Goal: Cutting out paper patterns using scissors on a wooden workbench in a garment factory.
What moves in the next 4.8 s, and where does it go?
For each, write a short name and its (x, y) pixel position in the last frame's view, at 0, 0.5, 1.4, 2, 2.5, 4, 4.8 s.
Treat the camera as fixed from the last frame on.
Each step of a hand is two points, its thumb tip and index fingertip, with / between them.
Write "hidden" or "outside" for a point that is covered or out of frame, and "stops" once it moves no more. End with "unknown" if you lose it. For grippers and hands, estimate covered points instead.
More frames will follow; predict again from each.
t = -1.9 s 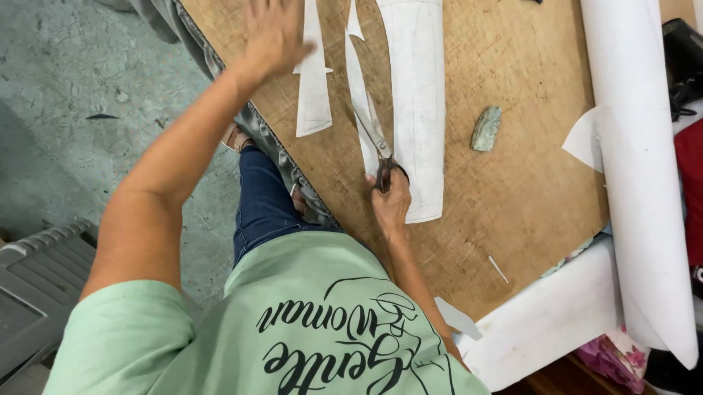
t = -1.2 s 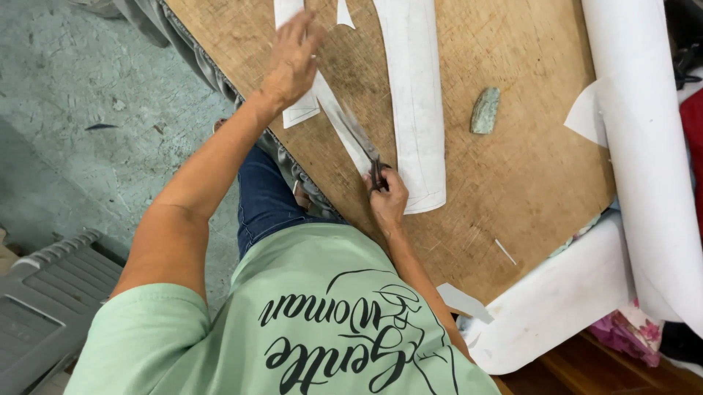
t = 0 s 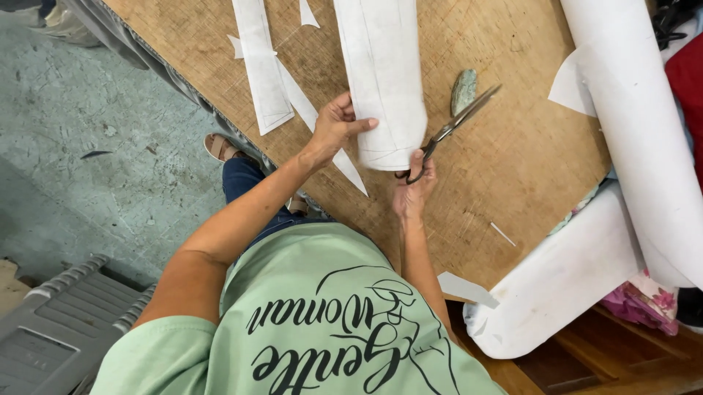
large metal scissors with black handles: (445, 132) (467, 127) (601, 135) (701, 151) (442, 130) (374, 159) (459, 131)
wide white paper pattern with pencil lines: (381, 64) (379, 75) (412, 127) (475, 183) (327, 59) (356, 51) (391, 80)
left hand: (381, 124)/(373, 97) (373, 146)/(363, 130) (370, 99)/(415, 16) (346, 141)/(360, 140) (310, 53)/(280, 23) (347, 73)/(345, 33) (324, 138)/(356, 149)
right hand: (413, 145)/(415, 156) (412, 141)/(430, 151) (510, 196)/(540, 195) (615, 177)/(618, 188) (421, 159)/(420, 166) (371, 198)/(377, 207) (441, 154)/(425, 155)

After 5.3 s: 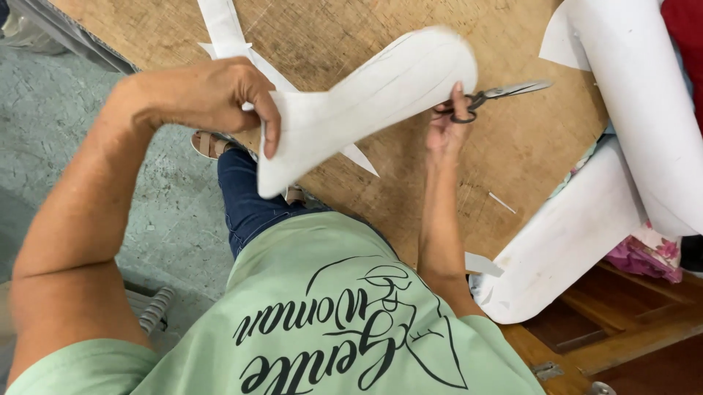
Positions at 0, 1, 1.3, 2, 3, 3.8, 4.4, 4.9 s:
large metal scissors with black handles: (491, 93) (459, 95) (444, 84) (390, 125) (381, 119) (379, 118) (378, 119) (384, 113)
wide white paper pattern with pencil lines: (368, 99) (370, 32) (359, 33) outside (349, 9) (341, 1) outside outside
left hand: (248, 124)/(273, 152) (374, 64)/(367, 67) (356, 59)/(355, 48) (371, 22)/(361, 6) (371, 31)/(356, 15) (365, 32)/(343, 14) (368, 32)/(344, 43) (374, 49)/(358, 45)
right hand: (458, 84)/(463, 104) (410, 100)/(419, 115) (384, 108)/(402, 126) (381, 165)/(374, 181) (367, 164)/(367, 174) (364, 168)/(367, 174) (357, 163)/(371, 181) (364, 157)/(375, 172)

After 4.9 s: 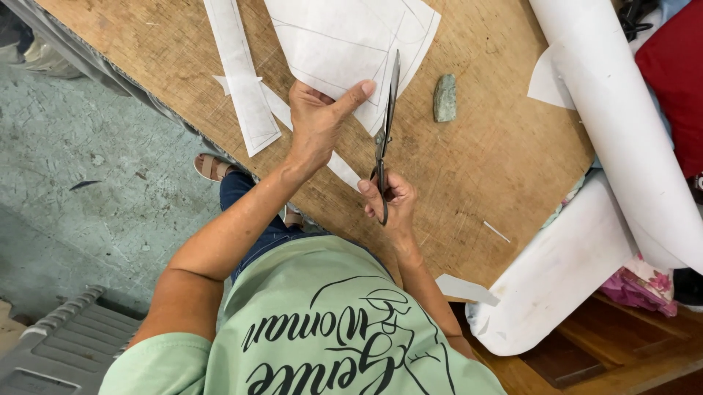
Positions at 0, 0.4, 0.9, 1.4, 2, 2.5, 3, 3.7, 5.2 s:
large metal scissors with black handles: (381, 140) (380, 142) (381, 144) (376, 146) (372, 156) (368, 160) (365, 163) (365, 158) (361, 150)
wide white paper pattern with pencil lines: (349, 35) (352, 37) (353, 40) (347, 39) (347, 50) (339, 52) (331, 60) (319, 58) (325, 68)
left hand: (373, 84)/(358, 81) (373, 87)/(359, 82) (372, 90)/(359, 83) (354, 61)/(341, 44) (343, 76)/(337, 47) (337, 83)/(331, 51) (324, 89)/(319, 56) (312, 88)/(311, 59) (329, 104)/(329, 78)
right hand: (361, 181)/(371, 195) (359, 181)/(370, 197) (358, 181)/(370, 196) (354, 184)/(368, 200) (369, 200)/(372, 211) (366, 203)/(373, 221) (364, 207)/(373, 217) (364, 202)/(383, 214) (356, 193)/(379, 209)

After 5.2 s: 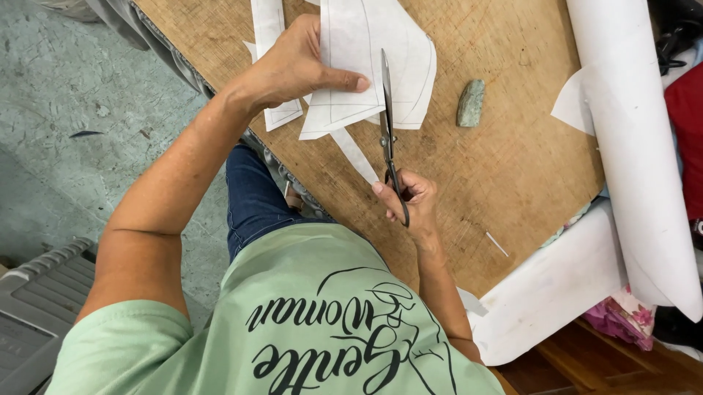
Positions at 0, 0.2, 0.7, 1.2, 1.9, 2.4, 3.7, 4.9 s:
large metal scissors with black handles: (387, 142) (385, 145) (376, 151) (382, 142) (388, 139) (383, 142) (393, 111) (383, 106)
wide white paper pattern with pencil lines: (371, 49) (369, 51) (367, 52) (375, 57) (385, 64) (381, 49) (387, 65) (379, 63)
left hand: (369, 88)/(373, 61) (368, 71)/(357, 24) (357, 66)/(361, 7) (370, 77)/(368, 1) (377, 102)/(380, 18) (370, 46)/outside (383, 99)/(383, 15) (372, 96)/(385, 7)
right hand: (375, 184)/(395, 203) (372, 185)/(394, 206) (367, 190)/(392, 210) (368, 184)/(385, 201) (368, 177)/(385, 199) (365, 182)/(390, 207) (372, 179)/(377, 189) (376, 188)/(378, 197)

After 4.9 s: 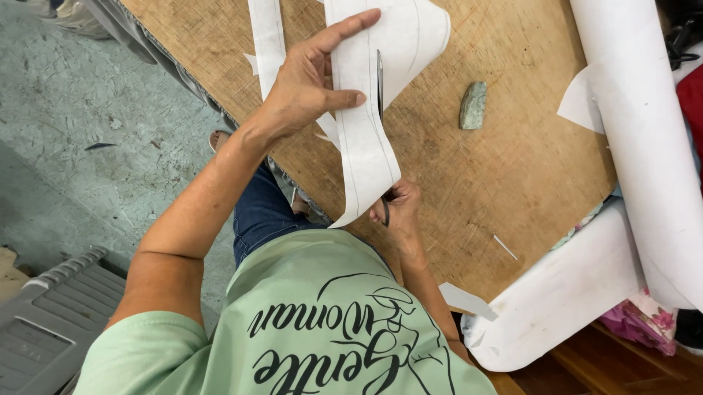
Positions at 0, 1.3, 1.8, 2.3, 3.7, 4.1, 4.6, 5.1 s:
large metal scissors with black handles: (381, 112) (381, 133) (383, 120) (378, 129) (381, 86) (386, 87) (383, 84) (388, 98)
wide white paper pattern with pencil lines: (371, 71) (368, 65) (371, 67) (365, 66) (369, 72) (372, 79) (369, 81) (375, 91)
left hand: (366, 104)/(375, 17) (369, 86)/(365, 7) (372, 100)/(370, 23) (359, 49)/outside (362, 53)/outside (366, 77)/outside (362, 81)/(367, 4) (369, 97)/(373, 25)
right hand: (377, 194)/(379, 203) (365, 181)/(391, 199) (362, 176)/(372, 189) (362, 180)/(387, 201) (406, 197)/(409, 198) (415, 203)/(420, 208) (414, 208)/(421, 218) (374, 172)/(382, 186)

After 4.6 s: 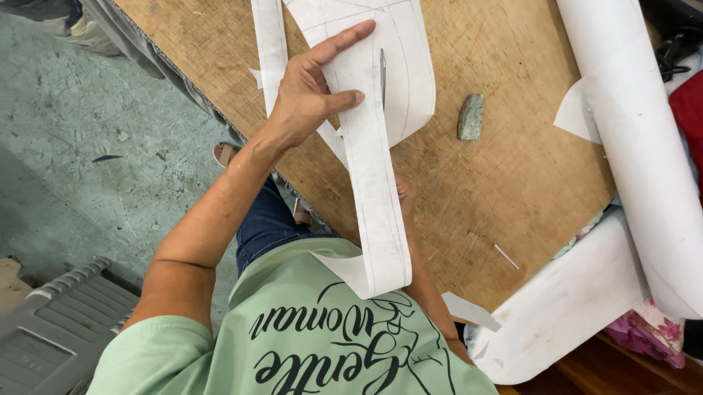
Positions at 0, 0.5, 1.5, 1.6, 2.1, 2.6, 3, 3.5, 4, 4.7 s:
large metal scissors with black handles: (383, 101) (388, 114) (393, 126) (395, 128) (395, 127) (396, 128) (398, 129) (396, 130) (395, 142) (401, 143)
wide white paper pattern with pencil lines: (369, 99) (375, 108) (378, 109) (380, 109) (379, 109) (378, 109) (381, 112) (379, 109) (365, 68) (377, 72)
left hand: (362, 99)/(367, 29) (369, 114)/(372, 48) (375, 125)/(377, 62) (376, 126)/(377, 65) (374, 124)/(377, 65) (374, 125)/(377, 63) (377, 129)/(379, 66) (374, 127)/(380, 64) (368, 85)/(380, 48) (350, 93)/(382, 64)
right hand: (415, 220)/(421, 230) (375, 185)/(383, 198) (374, 182)/(376, 188) (376, 181)/(378, 188) (379, 181)/(381, 189) (400, 197)/(401, 202) (391, 194)/(393, 198) (376, 183)/(377, 185) (385, 188)/(392, 204) (400, 190)/(407, 211)

